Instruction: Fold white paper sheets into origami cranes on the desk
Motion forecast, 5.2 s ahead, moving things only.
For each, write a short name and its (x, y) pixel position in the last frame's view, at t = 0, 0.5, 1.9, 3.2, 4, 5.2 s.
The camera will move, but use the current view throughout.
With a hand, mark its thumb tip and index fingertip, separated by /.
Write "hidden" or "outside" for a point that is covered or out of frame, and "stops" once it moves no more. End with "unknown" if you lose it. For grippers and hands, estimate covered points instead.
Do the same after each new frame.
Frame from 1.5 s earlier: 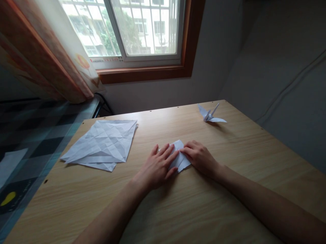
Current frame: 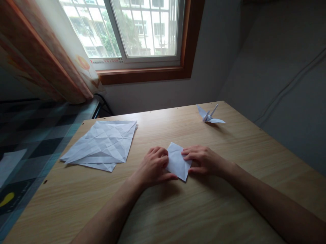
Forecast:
partly folded white origami paper: (178, 161) (178, 161) (181, 160) (177, 158) (177, 157) (180, 168)
left hand: (178, 179)/(165, 169) (176, 177)/(168, 164) (172, 164)/(171, 168) (180, 179)/(174, 142) (171, 160)/(172, 142) (171, 156)/(173, 156)
right hand: (188, 172)/(185, 163) (189, 165)/(186, 163) (187, 153)/(183, 152) (178, 182)/(172, 164) (181, 170)/(178, 162) (183, 156)/(186, 161)

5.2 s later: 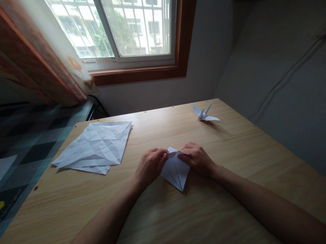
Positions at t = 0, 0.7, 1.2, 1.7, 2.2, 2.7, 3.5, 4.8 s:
partly folded white origami paper: (176, 167) (174, 152) (178, 153) (176, 152) (179, 150) (179, 156) (181, 157) (199, 191)
left hand: (166, 156)/(168, 156) (172, 164)/(175, 162) (172, 164)/(176, 162) (170, 162)/(175, 159) (168, 163)/(173, 162) (177, 175)/(179, 166) (177, 176)/(178, 167) (171, 162)/(167, 161)
right hand: (178, 155)/(182, 161) (187, 157)/(180, 154) (189, 157)/(187, 156) (182, 153)/(182, 151) (183, 151)/(189, 127) (179, 148)/(177, 146) (173, 138)/(172, 138) (173, 163)/(180, 166)

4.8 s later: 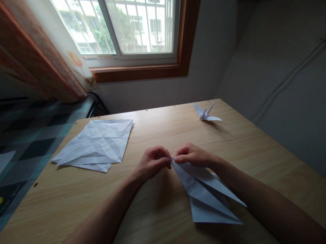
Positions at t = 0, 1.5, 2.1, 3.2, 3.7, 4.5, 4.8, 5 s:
partly folded white origami paper: (201, 190) (180, 165) (178, 161) (174, 152) (175, 153) stops
left hand: (173, 161)/(169, 160) (166, 152)/(172, 148) (183, 178)/(179, 156) (172, 158)/(161, 135) (182, 172)/(179, 155) (177, 170)/(173, 146) (174, 167)/(173, 144) (168, 168)/(173, 145)
right hand: (174, 162)/(182, 165) (178, 149)/(179, 152) (185, 162)/(180, 158) (179, 154)/(177, 153) (177, 169)/(174, 156) (192, 151)/(187, 139) (192, 146)/(189, 136) (192, 152)/(185, 139)

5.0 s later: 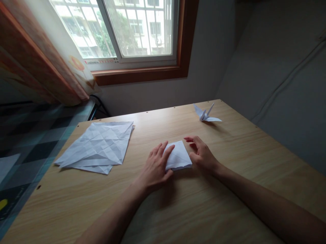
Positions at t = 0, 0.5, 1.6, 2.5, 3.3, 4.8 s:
partly folded white origami paper: (177, 155) (174, 153) (170, 150) (172, 152) (173, 151) (175, 152)
left hand: (169, 169)/(173, 146) (164, 162)/(170, 145) (172, 161)/(164, 138) (166, 163)/(181, 159) (171, 159)/(168, 159) (177, 174)/(180, 159)
right hand: (192, 153)/(185, 140) (182, 158)/(179, 161) (183, 162)/(171, 150) (178, 167)/(173, 162) (180, 162)/(178, 160) (183, 164)/(177, 164)

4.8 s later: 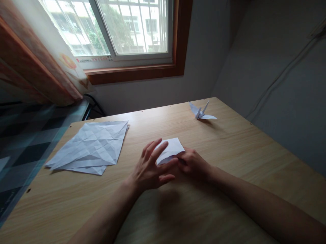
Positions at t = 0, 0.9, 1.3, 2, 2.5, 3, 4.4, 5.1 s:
partly folded white origami paper: (170, 151) (167, 148) (167, 148) (162, 152) (171, 149) (173, 150) (178, 148) (174, 155)
left hand: (172, 173)/(174, 158) (166, 156)/(163, 154) (159, 151)/(147, 129) (153, 143)/(152, 149) (164, 159)/(166, 158) (168, 163)/(171, 160) (177, 178)/(182, 166) (174, 174)/(175, 156)
right hand: (178, 162)/(173, 163) (176, 160)/(178, 162) (175, 159)/(170, 162) (173, 172)/(167, 171) (169, 172)/(167, 160) (187, 157)/(181, 157) (181, 138)/(182, 143) (178, 168)/(171, 157)

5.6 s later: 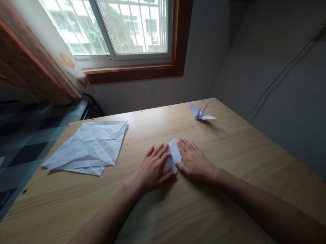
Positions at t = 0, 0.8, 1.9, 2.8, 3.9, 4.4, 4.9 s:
partly folded white origami paper: (174, 155) (172, 163) (169, 162) (172, 162) (171, 159) stops
left hand: (174, 174)/(171, 160) (168, 172)/(168, 159) (163, 157)/(158, 152) (162, 163)/(169, 163) (162, 157)/(162, 147) (157, 157)/(162, 159) (167, 164)/(169, 156)
right hand: (176, 164)/(176, 144) (180, 158)/(179, 158) (173, 157)/(176, 157) (180, 160)/(174, 160) (178, 153)/(177, 148) (180, 161)/(176, 161) (174, 167)/(180, 168)

